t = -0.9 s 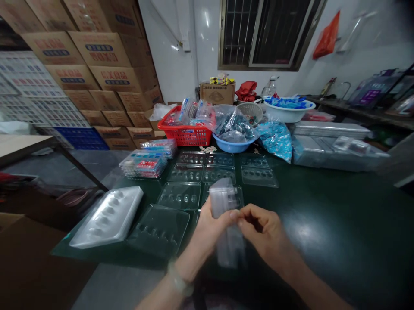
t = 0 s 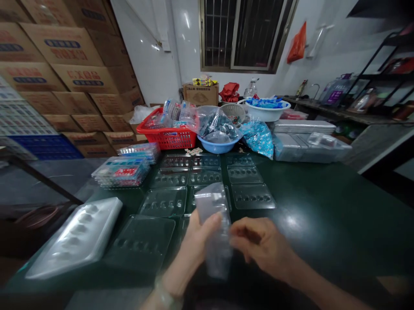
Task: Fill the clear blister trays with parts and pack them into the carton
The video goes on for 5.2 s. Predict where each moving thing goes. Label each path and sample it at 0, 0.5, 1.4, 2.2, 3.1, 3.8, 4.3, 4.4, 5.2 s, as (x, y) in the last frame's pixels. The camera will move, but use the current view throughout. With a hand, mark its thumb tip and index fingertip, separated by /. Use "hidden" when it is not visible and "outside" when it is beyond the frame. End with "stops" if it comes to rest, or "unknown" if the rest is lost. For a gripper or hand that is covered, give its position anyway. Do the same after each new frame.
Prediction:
stack of clear blister trays: (215, 228) (218, 236) (219, 232) (226, 239) (224, 240) (223, 240) (226, 238) (226, 238) (227, 231)
clear blister tray: hidden hidden hidden hidden (237, 242) (236, 242) (237, 239) (238, 239) (260, 226)
left hand: (218, 213)/(214, 209) (224, 220)/(225, 217) (229, 219)/(226, 213) (229, 215)/(226, 214) (226, 216)/(225, 214) (224, 216)/(224, 216) (229, 216)/(227, 212) (230, 216)/(227, 213) (239, 218)/(233, 209)
right hand: (234, 233)/(233, 235) (223, 238)/(225, 250) (222, 229)/(228, 242) (229, 241)/(233, 250) (229, 240)/(235, 247) (227, 240)/(235, 245) (231, 239)/(234, 243) (231, 239)/(235, 243) (237, 237)/(237, 246)

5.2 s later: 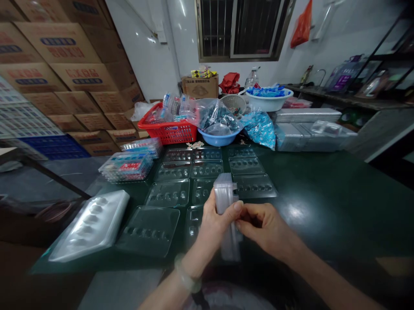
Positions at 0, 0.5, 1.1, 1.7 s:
stack of clear blister trays: (227, 216) (209, 207) (231, 211) (242, 220)
clear blister tray: (258, 211) (270, 205) (269, 214) (273, 212)
left hand: (239, 204)/(233, 197) (211, 192)/(209, 191) (231, 193)/(230, 197) (251, 204)/(247, 203)
right hand: (237, 221)/(237, 230) (291, 225)/(294, 233) (266, 229)/(259, 222) (248, 227)/(250, 235)

